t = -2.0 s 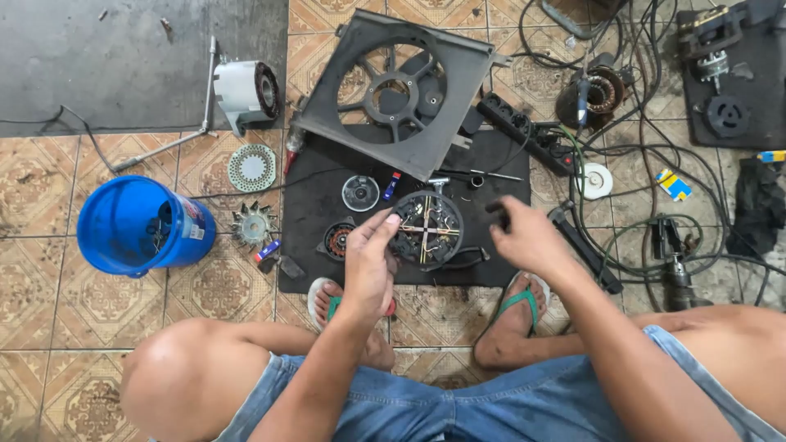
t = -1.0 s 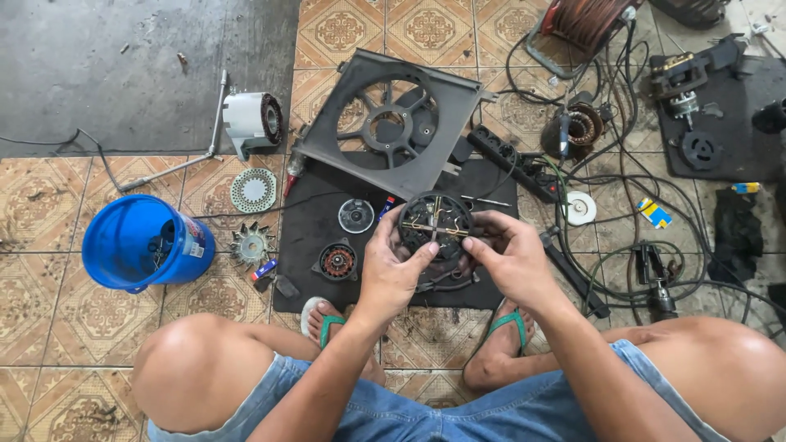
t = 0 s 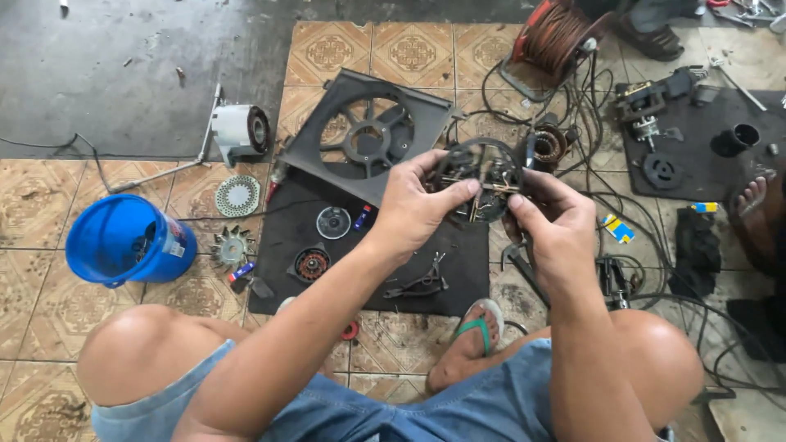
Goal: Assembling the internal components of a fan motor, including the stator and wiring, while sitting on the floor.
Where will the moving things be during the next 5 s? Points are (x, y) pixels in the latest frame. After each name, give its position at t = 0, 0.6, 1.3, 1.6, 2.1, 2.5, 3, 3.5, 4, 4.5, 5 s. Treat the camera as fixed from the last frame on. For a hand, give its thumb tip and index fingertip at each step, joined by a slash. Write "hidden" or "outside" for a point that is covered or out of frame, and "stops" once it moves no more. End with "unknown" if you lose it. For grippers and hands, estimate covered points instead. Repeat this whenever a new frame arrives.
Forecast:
round black brush holder plate: (480, 182) (484, 198) (385, 187) (366, 191) (406, 200) (437, 196) (489, 246) (428, 251) (453, 228) (457, 233) (449, 241)
motor housing with copper armature: (312, 264) (312, 264) (312, 264) (312, 264) (312, 264) (312, 264) (312, 264) (312, 264) (315, 274) (329, 280) (348, 273)
left hand: (477, 188)/(468, 158) (488, 205)/(481, 173) (378, 191)/(372, 168) (365, 200)/(355, 177) (402, 203)/(400, 179) (424, 179)/(432, 168) (398, 267)/(394, 246) (412, 232)/(422, 230) (316, 265)/(286, 256) (337, 306)/(313, 268) (345, 269)/(332, 246)
right hand: (515, 200)/(519, 177) (481, 209)/(497, 175) (388, 203)/(389, 163) (378, 205)/(377, 173) (430, 213)/(427, 188) (467, 201)/(467, 179) (497, 251)/(490, 225) (452, 261)/(450, 235) (469, 244)/(480, 225) (479, 246)/(482, 228) (478, 252)/(470, 235)

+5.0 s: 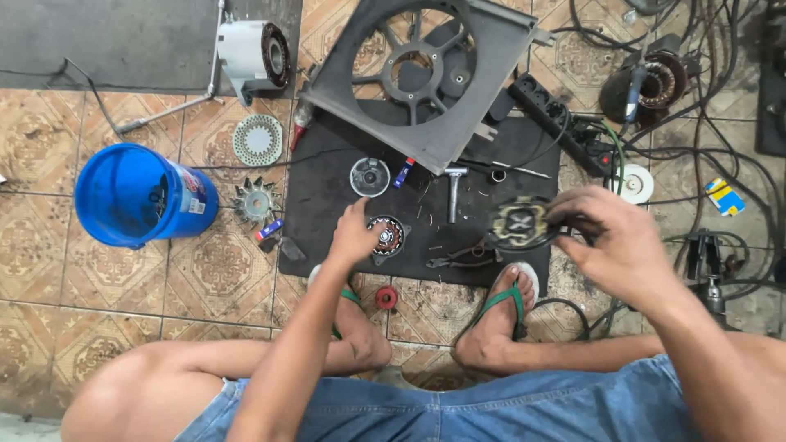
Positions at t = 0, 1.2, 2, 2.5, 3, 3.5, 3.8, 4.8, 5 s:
round black brush holder plate: (522, 223) (485, 246) (493, 238) (493, 233) (508, 215) (504, 223) (496, 224) (451, 222) (448, 225)
motor housing with copper armature: (386, 236) (384, 246) (372, 238) (402, 223) (367, 218) (377, 232) (389, 238) (398, 247) (398, 248)
left hand: (381, 226)/(365, 198) (375, 226)/(365, 215) (340, 229)/(350, 218) (332, 193)/(382, 184) (314, 222)/(328, 174) (343, 239)/(347, 179) (346, 235)/(368, 177) (348, 228)/(389, 184) (349, 220)/(395, 188)
right hand: (560, 242)/(553, 220) (498, 241)/(509, 224) (517, 217)/(514, 193) (527, 205)/(495, 169) (533, 203)/(513, 164) (525, 205)/(499, 173) (515, 201)/(492, 173) (505, 207)/(499, 192) (500, 208)/(496, 193)

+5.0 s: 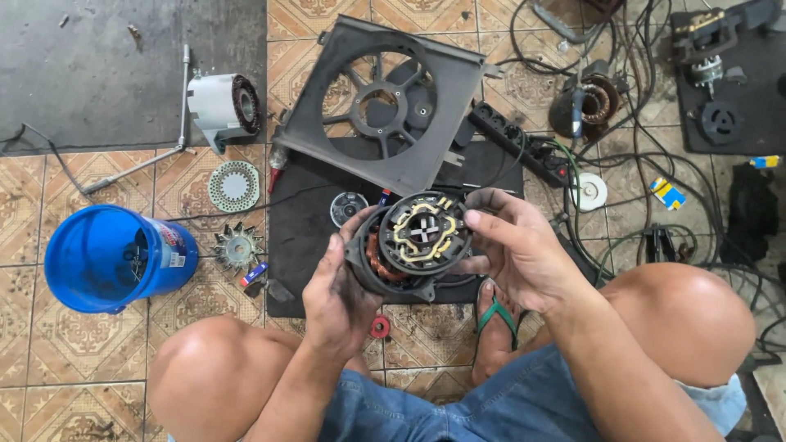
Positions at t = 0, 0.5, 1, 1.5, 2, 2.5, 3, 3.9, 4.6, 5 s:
round black brush holder plate: (424, 232) (466, 257) (414, 269) (409, 256) (424, 275) (417, 288) (422, 267) stops
motor housing with copper armature: (382, 258) (388, 267) (403, 284) (408, 283) (408, 291) (401, 285) (410, 269) stops
left hand: (335, 235)/(373, 204) (312, 231)/(376, 221) (362, 219)/(414, 224) (355, 217)/(409, 236) (352, 225)/(424, 244) (359, 232)/(409, 251) (408, 277)/(405, 227) (406, 287)/(402, 227) (408, 285)/(402, 228) (417, 290)/(409, 231)
right hand: (468, 211)/(463, 201) (482, 222)/(475, 188) (405, 233)/(389, 214) (443, 258)/(415, 243) (479, 317)/(442, 287) (486, 312)/(438, 299) (481, 286)/(439, 273) (471, 307)/(434, 280) (466, 308)/(437, 276) (469, 303)/(439, 274)

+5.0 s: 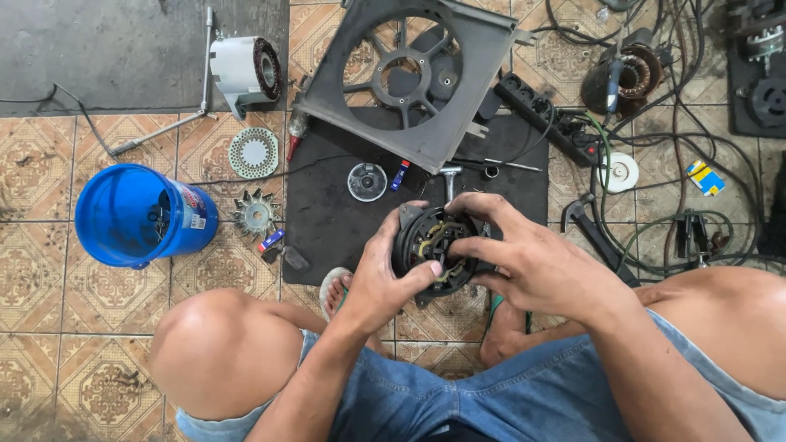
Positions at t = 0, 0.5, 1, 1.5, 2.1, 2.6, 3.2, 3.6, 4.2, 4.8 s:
round black brush holder plate: (438, 250) (438, 249) (442, 244) (410, 227) (402, 234) stops
motor housing with copper armature: (422, 249) (426, 247) (430, 245) (404, 231) (397, 237) (401, 241) (404, 244) (404, 243) stops
metal scissors with brown handles: hidden hidden hidden (483, 239) (497, 221) (462, 201) (412, 220) (437, 229) (454, 273) (481, 276)
left hand: (433, 270)/(427, 208) (461, 300)/(427, 200) (460, 304)/(425, 197) (437, 286)/(382, 184) (432, 291)/(368, 191) (434, 302)/(374, 191) stops
right hand: (486, 285)/(457, 255) (487, 282)/(454, 255) (476, 292)/(451, 249) (535, 188)/(524, 180) (498, 239)/(501, 244) (483, 215)/(466, 202) (437, 241)/(441, 214) (476, 237)/(457, 207) (505, 257)/(444, 229) (466, 254)/(442, 237)

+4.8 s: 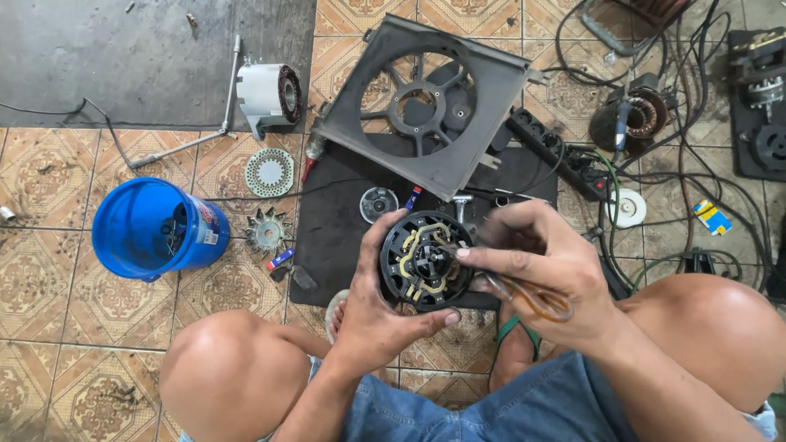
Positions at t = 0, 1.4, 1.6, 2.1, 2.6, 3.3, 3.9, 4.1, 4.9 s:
round black brush holder plate: (426, 259) (424, 259) (422, 259) (422, 259) (423, 262) (430, 267) (448, 285) (444, 280) (427, 266)
motor housing with copper armature: (426, 258) (427, 255) (425, 254) (427, 253) (429, 254) (432, 262) (445, 280) (442, 276) (430, 261)
metal scissors with brown handles: (516, 287) (497, 316) (493, 320) (490, 329) (489, 340) (516, 345) (498, 247) (488, 245) (469, 304)
left hand: (456, 322)/(401, 213) (456, 324)/(403, 220) (453, 316)/(397, 217) (440, 318)/(395, 214) (445, 323)/(395, 214) (447, 328)/(397, 223) (468, 360)/(424, 234) (465, 340)/(417, 231) (462, 333)/(397, 225)
right hand: (485, 276)/(464, 258) (471, 321)/(450, 278) (475, 328)/(449, 287) (462, 307)/(448, 292) (469, 341)/(449, 298) (464, 313)/(458, 290) (474, 280)/(476, 234) (474, 273)/(469, 227) (477, 336)/(468, 301)

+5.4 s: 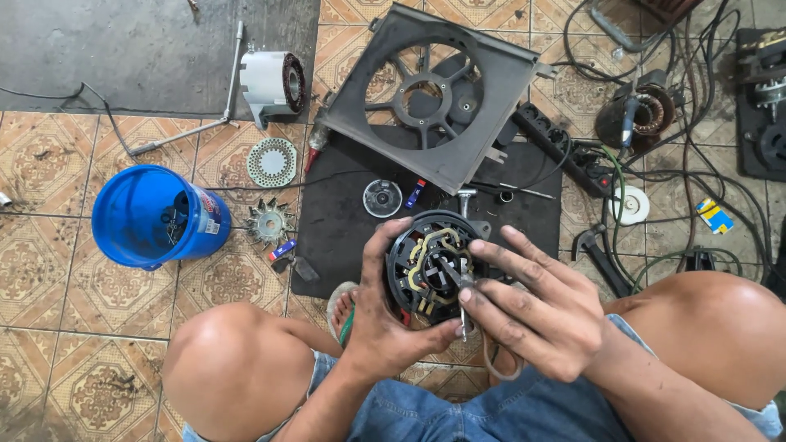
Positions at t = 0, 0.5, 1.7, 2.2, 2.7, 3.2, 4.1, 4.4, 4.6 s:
round black brush holder plate: (435, 269) (437, 271) (414, 284) (426, 278) (427, 271) (419, 277) (421, 265) stops
motor housing with copper armature: (437, 263) (439, 265) (411, 285) (418, 276) (419, 272) (410, 275) (413, 260) (409, 260) (406, 260)
metal scissors with brown handles: (473, 300) (526, 267) (478, 260) (491, 271) (487, 268) (477, 262) (475, 293) (484, 311) (473, 313)
left hand: (463, 330)/(406, 222) (464, 330)/(403, 228) (362, 250)/(399, 219) (365, 252)/(407, 229) (355, 247)/(404, 232) (400, 270)/(394, 225) (408, 265)/(393, 217) (410, 266)/(391, 217) (414, 261)/(383, 216)
right hand: (477, 325)/(462, 297) (525, 280)/(535, 273) (437, 337)/(444, 276) (440, 339)/(469, 272) (433, 331)/(463, 272) (443, 336)/(448, 264) (472, 301)/(453, 272) (462, 298)/(448, 285) (484, 336)/(439, 284)

